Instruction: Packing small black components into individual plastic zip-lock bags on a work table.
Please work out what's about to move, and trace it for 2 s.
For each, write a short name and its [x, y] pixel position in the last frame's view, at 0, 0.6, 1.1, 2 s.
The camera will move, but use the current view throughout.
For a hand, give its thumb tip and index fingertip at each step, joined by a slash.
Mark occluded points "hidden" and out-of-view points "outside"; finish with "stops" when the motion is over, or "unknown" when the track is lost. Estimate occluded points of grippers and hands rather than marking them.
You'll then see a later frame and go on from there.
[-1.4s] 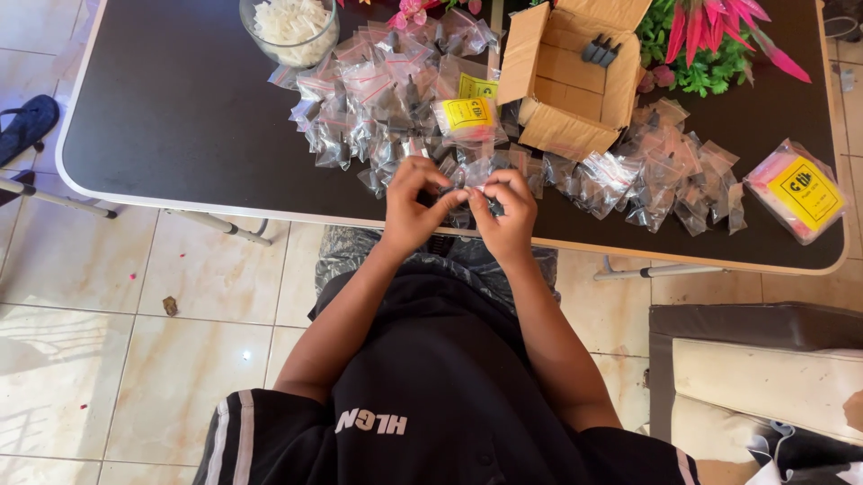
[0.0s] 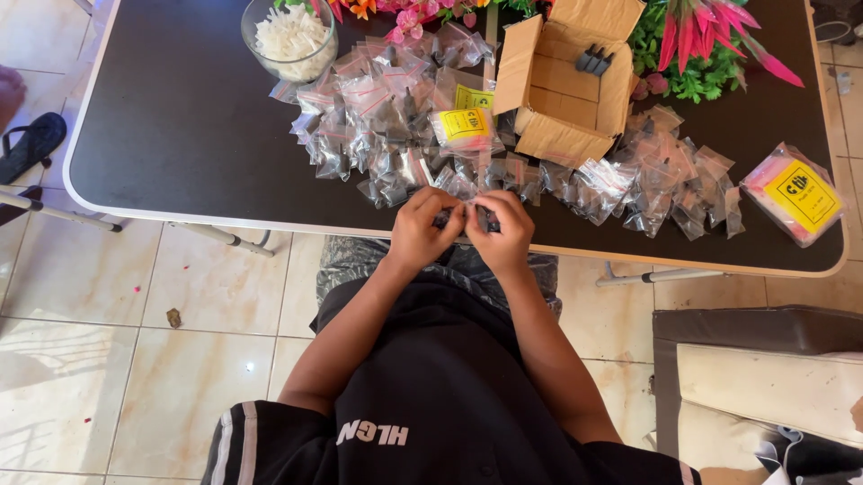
left hand: [460, 206]/[459, 208] [459, 200]/[459, 179] [465, 209]/[460, 176] [480, 229]/[479, 195]
right hand: [470, 201]/[470, 202] [484, 208]/[483, 197] [488, 200]/[484, 190] [482, 207]/[487, 208]

